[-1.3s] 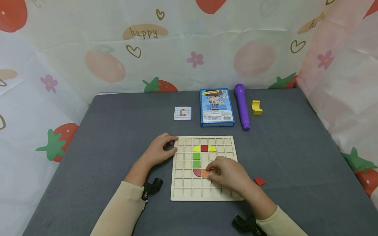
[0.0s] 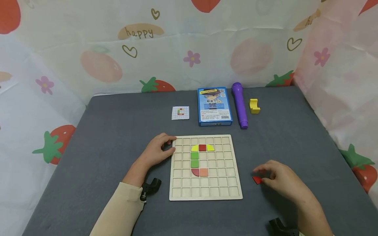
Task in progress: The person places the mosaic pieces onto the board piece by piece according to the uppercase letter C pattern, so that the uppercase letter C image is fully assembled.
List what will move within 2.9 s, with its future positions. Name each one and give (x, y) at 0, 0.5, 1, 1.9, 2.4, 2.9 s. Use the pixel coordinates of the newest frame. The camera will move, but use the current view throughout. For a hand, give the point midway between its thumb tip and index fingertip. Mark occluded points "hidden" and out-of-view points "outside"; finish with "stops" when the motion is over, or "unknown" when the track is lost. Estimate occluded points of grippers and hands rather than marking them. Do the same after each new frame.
red quarter-circle mosaic tile: (258, 180) (253, 179) (251, 182) (226, 164) (214, 172) (212, 173)
right hand: (249, 172) (246, 174) (243, 178) (223, 162) (210, 169) (209, 169)

